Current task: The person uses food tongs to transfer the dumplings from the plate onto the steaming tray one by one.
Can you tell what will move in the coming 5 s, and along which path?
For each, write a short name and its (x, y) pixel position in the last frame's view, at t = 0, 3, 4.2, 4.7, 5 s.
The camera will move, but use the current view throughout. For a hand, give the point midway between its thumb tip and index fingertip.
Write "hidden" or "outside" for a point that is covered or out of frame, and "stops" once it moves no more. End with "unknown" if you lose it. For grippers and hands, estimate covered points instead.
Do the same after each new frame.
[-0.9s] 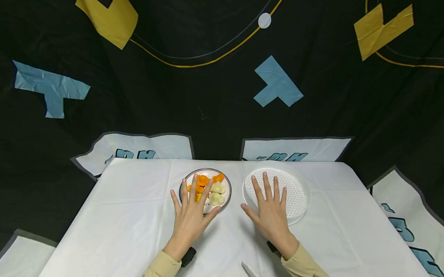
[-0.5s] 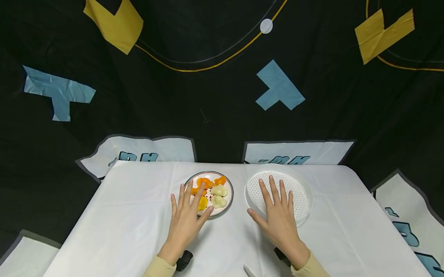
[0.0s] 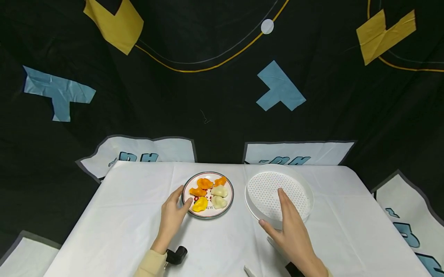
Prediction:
metal food tongs: (249, 272) hidden (252, 218) (248, 215) (247, 213)

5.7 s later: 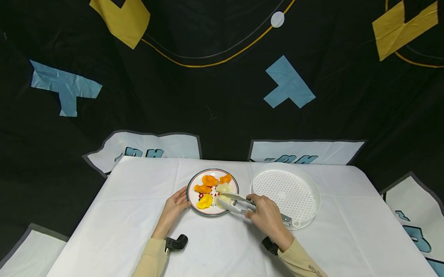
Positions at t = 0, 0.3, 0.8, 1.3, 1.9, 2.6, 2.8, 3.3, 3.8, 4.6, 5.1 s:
metal food tongs: (251, 209) (252, 208) (253, 206) (258, 202) (283, 196) (307, 191) (310, 191) (314, 188) (316, 189) (314, 186) (295, 183)
pale white dumpling: (223, 200) (224, 200) (224, 199) (228, 194) (250, 186) (271, 180) (275, 180) (281, 179) (284, 181) stops
right hand: (243, 204) (243, 204) (244, 202) (250, 199) (272, 192) (296, 186) (299, 186) (304, 184) (305, 185) (302, 181) (284, 181)

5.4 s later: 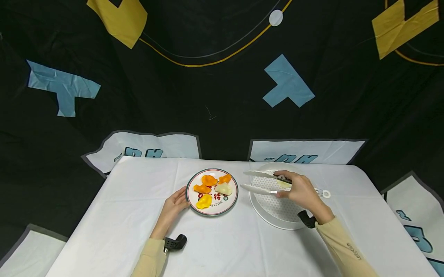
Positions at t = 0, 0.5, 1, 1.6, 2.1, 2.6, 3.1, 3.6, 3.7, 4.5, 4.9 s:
metal food tongs: (280, 185) (261, 189) (255, 190) (254, 191) (257, 189) (278, 185) (303, 187) (320, 193) (323, 195) (335, 201) (337, 203)
pale white dumpling: (223, 189) (223, 189) (223, 189) (224, 191) (225, 189) (242, 182) (266, 179) (283, 182) (284, 182) (295, 189) (297, 190)
right hand: (269, 183) (251, 187) (244, 189) (244, 190) (247, 188) (265, 184) (290, 185) (305, 190) (309, 191) (320, 195) (322, 196)

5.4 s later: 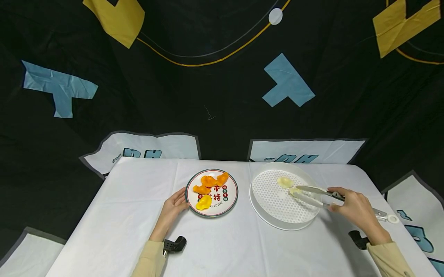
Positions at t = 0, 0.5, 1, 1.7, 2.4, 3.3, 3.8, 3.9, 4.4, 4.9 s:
metal food tongs: (337, 203) (332, 200) (317, 194) (283, 193) (250, 201) (237, 198) (236, 197) (236, 197) (240, 197) (243, 194)
yellow dumpling: (204, 202) (204, 202) (204, 202) (204, 202) (204, 202) (204, 202) (204, 201) (204, 201) (212, 198) (215, 194)
right hand: (322, 197) (317, 195) (302, 191) (270, 190) (238, 199) (227, 195) (227, 197) (227, 197) (230, 195) (233, 192)

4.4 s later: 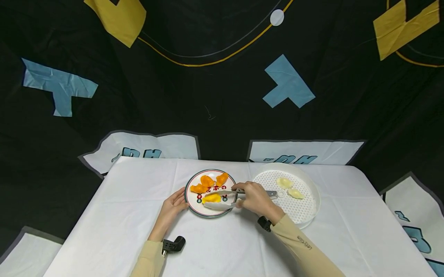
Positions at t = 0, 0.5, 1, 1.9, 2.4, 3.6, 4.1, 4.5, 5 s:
metal food tongs: (239, 197) (242, 195) (249, 191) (281, 182) (299, 183) (295, 186) (294, 188) (294, 186) (281, 183)
yellow dumpling: (212, 199) (215, 194) (220, 190) (250, 176) (268, 175) (268, 179) (264, 187) stops
right hand: (230, 196) (232, 192) (238, 190) (267, 180) (283, 180) (282, 182) (281, 184) (280, 183) (269, 180)

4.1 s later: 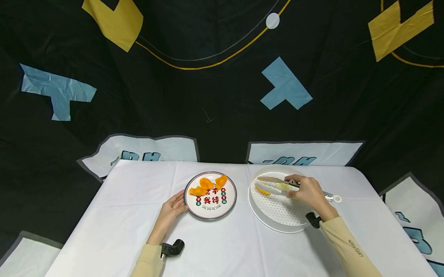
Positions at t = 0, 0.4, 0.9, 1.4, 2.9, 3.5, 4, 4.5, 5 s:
metal food tongs: (293, 189) (293, 188) (280, 185) (265, 186) (250, 183) (249, 184) (252, 186) (258, 186) (279, 187)
orange dumpling: (221, 182) (221, 182) (221, 182) (221, 182) (221, 182) (220, 184) (222, 184) (225, 184) (243, 182)
right hand: (280, 186) (279, 184) (268, 182) (253, 183) (237, 181) (237, 184) (240, 185) (245, 184) (266, 185)

